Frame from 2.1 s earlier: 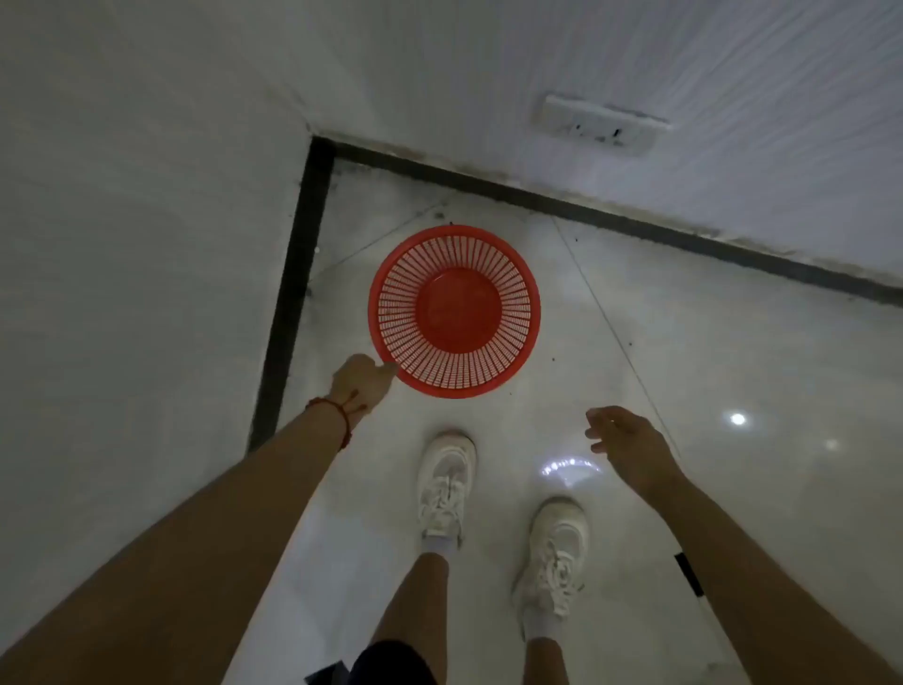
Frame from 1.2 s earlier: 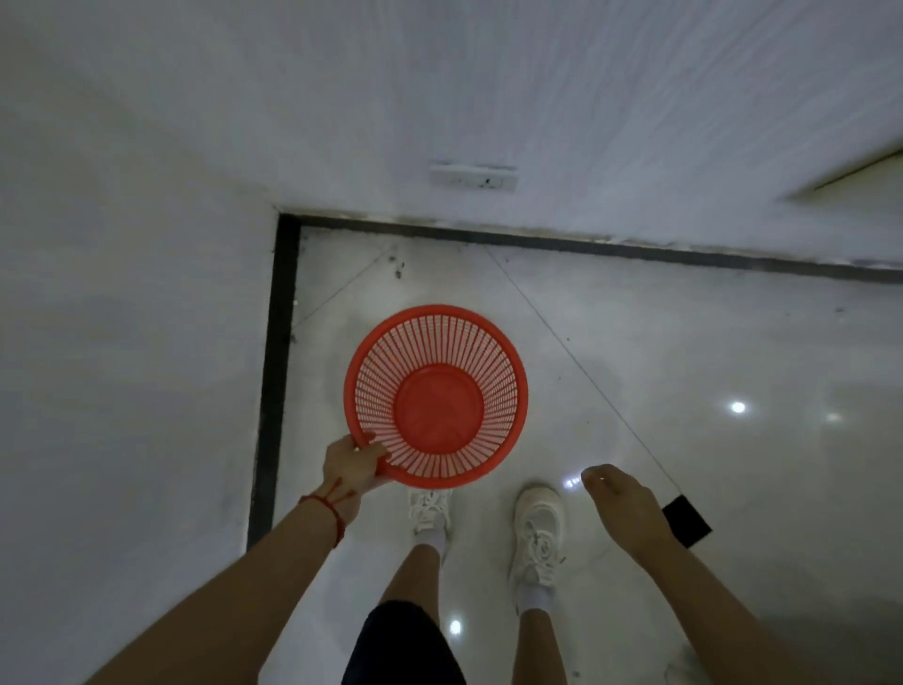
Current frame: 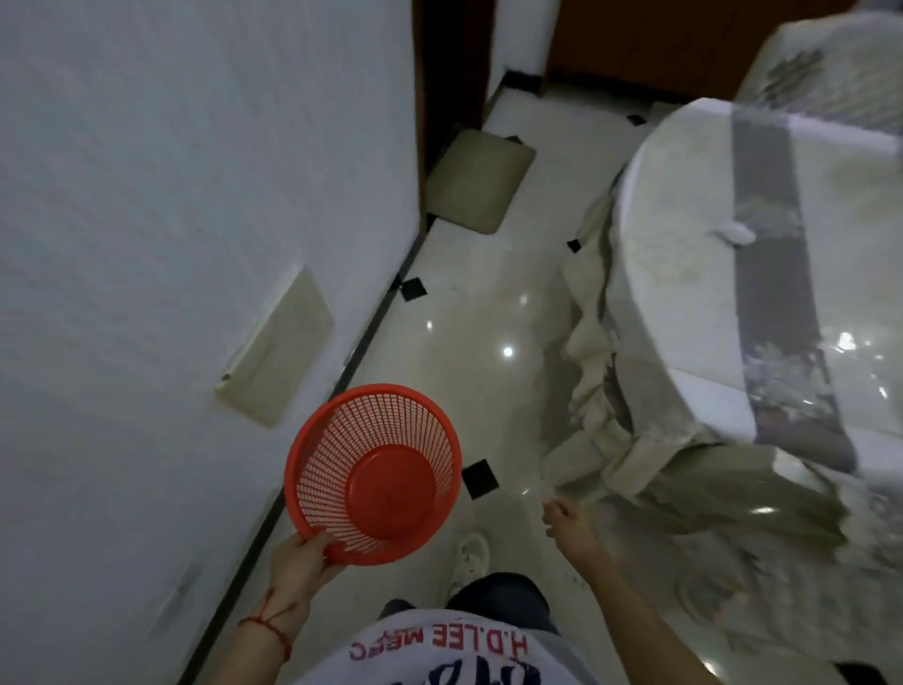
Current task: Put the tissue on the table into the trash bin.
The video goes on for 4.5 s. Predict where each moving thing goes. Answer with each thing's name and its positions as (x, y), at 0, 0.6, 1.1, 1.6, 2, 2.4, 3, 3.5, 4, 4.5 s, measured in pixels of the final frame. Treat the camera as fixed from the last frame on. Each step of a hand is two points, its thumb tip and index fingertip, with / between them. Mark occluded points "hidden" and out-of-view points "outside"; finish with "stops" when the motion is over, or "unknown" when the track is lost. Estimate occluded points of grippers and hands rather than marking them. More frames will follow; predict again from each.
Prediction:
red plastic trash bin: (374, 475) (442, 315) (478, 208) (515, 180) (538, 152) (544, 98) (569, 47) (632, 9) (744, 5) (862, 23)
crumpled white tissue: (734, 233) (734, 233) (734, 233) (707, 229) (631, 117) (550, 83) (777, 329) stops
left hand: (343, 533)/(339, 519) (409, 353)/(410, 347) (442, 222)/(443, 218) (483, 191)/(485, 189) (509, 161)/(510, 160) (520, 106)/(520, 107) (544, 54)/(548, 50) (610, 12)/(613, 9) outside/(721, 3) (830, 20)/(835, 19)
right hand: (547, 508)/(552, 526) (606, 291)/(594, 295) (696, 202)/(703, 204) (709, 222)/(704, 227) (630, 113)/(626, 105) (551, 75)/(553, 71) (620, 102)/(621, 110) (675, 71)/(673, 80) (737, 83)/(737, 77) (787, 105)/(786, 95)

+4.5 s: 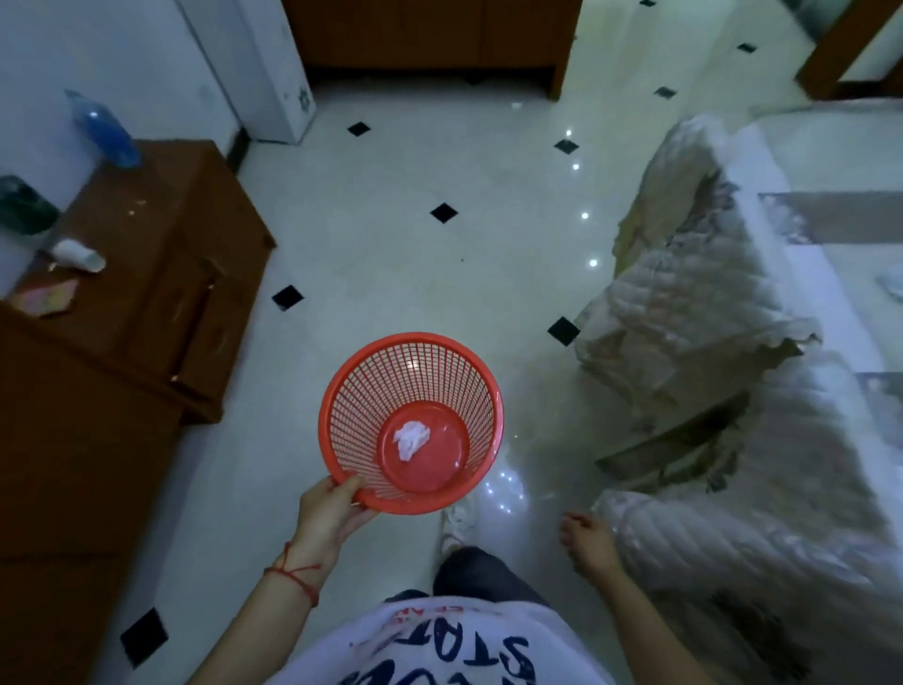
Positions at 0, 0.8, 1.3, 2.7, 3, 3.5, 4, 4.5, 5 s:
red plastic trash bin: (411, 422) (531, 235) (566, 213) (568, 199) (506, 171) (480, 114) (506, 40) (597, 6) (709, 22)
flat white tissue: (892, 285) (892, 285) (892, 285) (640, 113) (879, 155) stops
left hand: (369, 479)/(373, 471) (488, 252)/(490, 252) (530, 234)/(532, 234) (540, 220)/(541, 220) (476, 187)/(478, 189) (451, 129)/(452, 126) (484, 47)/(483, 51) (570, 2)/(571, 8) (680, 13)/(682, 16)
right hand: (567, 531)/(557, 542) (663, 232)/(661, 220) (844, 217)/(849, 214) (639, 110)/(635, 102) (538, 119)/(541, 110) (562, 192)/(563, 198) (583, 103)/(581, 110) (620, 119)/(619, 127) (665, 137)/(659, 138)

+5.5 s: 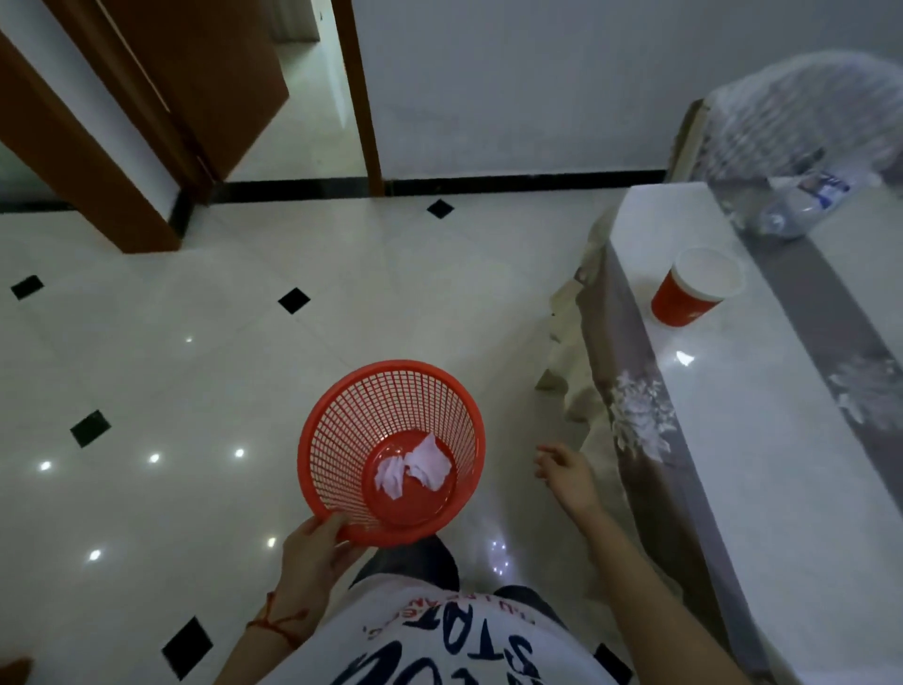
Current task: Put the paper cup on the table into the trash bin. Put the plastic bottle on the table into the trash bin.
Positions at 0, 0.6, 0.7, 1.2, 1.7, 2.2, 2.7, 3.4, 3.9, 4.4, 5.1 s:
red plastic trash bin: (392, 452) (488, 264) (502, 257) (526, 259) (534, 264) (488, 256) (420, 181) (549, 145) (587, 138) (590, 137) (577, 139)
red paper cup: (693, 288) (693, 288) (693, 288) (695, 284) (644, 221) (528, 275) stops
clear plastic bottle: (810, 198) (810, 198) (810, 198) (810, 198) (810, 198) (810, 198) (810, 198) (810, 198) (812, 189) (808, 113) (579, 151)
left hand: (354, 513)/(362, 507) (440, 281)/(446, 281) (455, 275)/(460, 273) (484, 276)/(488, 276) (491, 282)/(493, 283) (455, 277)/(454, 280) (391, 198)/(392, 202) (511, 147)/(513, 150) (551, 139)/(553, 139) (553, 139)/(555, 139) (542, 146)/(543, 147)
right hand: (541, 458)/(533, 451) (647, 326)/(668, 329) (665, 317)/(702, 326) (657, 271)/(750, 256) (617, 211)/(685, 184) (550, 193)/(576, 172) (545, 202)/(555, 203) (680, 163)/(704, 168) (765, 187)/(831, 196) (772, 117)/(829, 126) (599, 104)/(614, 88)

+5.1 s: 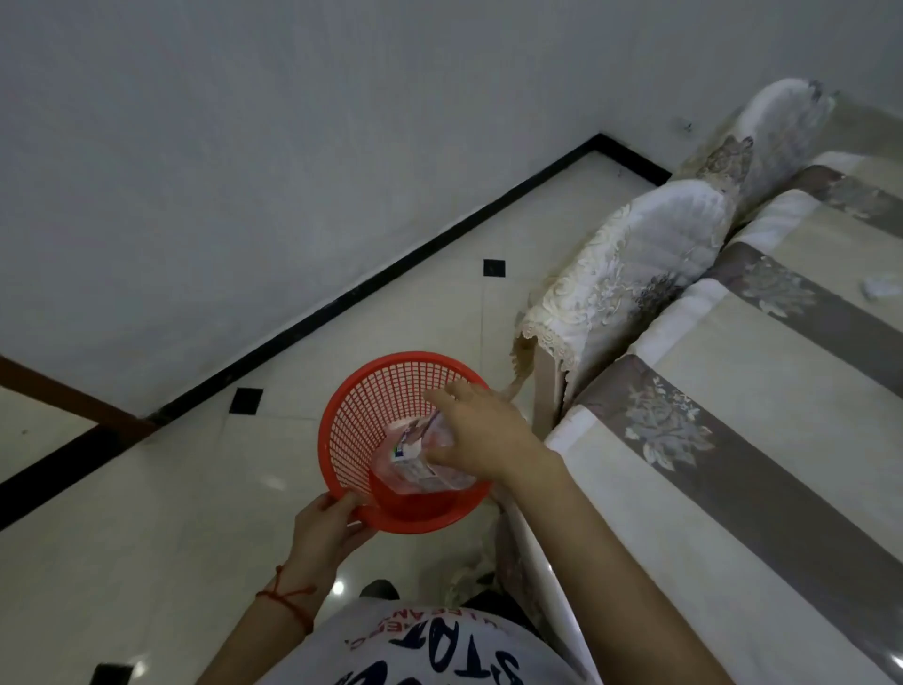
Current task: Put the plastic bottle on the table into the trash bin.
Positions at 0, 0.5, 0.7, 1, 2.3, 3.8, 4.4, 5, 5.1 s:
red plastic trash bin: (406, 442) (299, 438) (267, 397) (261, 307) (466, 117) (670, 105) (677, 112) (685, 110) (684, 110)
small white tissue ball: (880, 285) (880, 285) (880, 285) (880, 285) (880, 285) (880, 285) (857, 264) (836, 245) (842, 205)
clear plastic bottle: (419, 456) (640, 219) stops
left hand: (365, 494)/(367, 489) (268, 495)/(271, 493) (237, 445)/(240, 444) (221, 337)/(224, 335) (436, 119)/(437, 122) (636, 96)/(637, 99) (642, 110)/(643, 113) (650, 109)/(651, 110) (651, 108)/(652, 110)
right hand: (424, 446)/(425, 386) (421, 393)/(430, 374) (411, 393)/(424, 386) (409, 376)/(425, 375) (521, 228)/(527, 240) (803, 83)/(815, 76) (861, 230)/(899, 243) (836, 230)/(839, 236) (838, 191)/(845, 194)

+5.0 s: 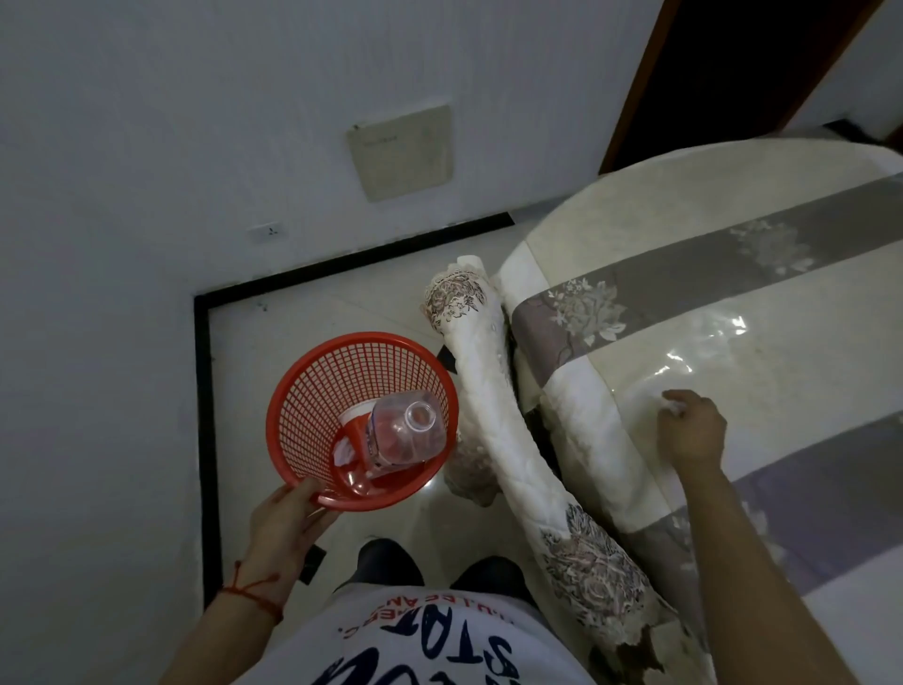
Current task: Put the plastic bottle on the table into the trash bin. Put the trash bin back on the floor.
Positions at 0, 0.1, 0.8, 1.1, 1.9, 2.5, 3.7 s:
red plastic trash bin: (363, 421) (362, 421) (294, 398) (225, 379) (157, 244) (154, 210) (256, 292)
small white tissue ball: (674, 407) (643, 379) (291, 434) stops
left hand: (329, 479)/(328, 473) (328, 476)/(329, 469) (255, 445)/(260, 438) (186, 426)/(194, 421) (140, 277)/(142, 280) (137, 236)/(136, 234) (254, 309)/(252, 310)
right hand: (673, 409)/(666, 396) (637, 381)/(633, 365) (263, 344)/(271, 309) (302, 315)/(313, 302) (307, 247)/(315, 251) (287, 217)/(295, 224) (322, 281)/(323, 284)

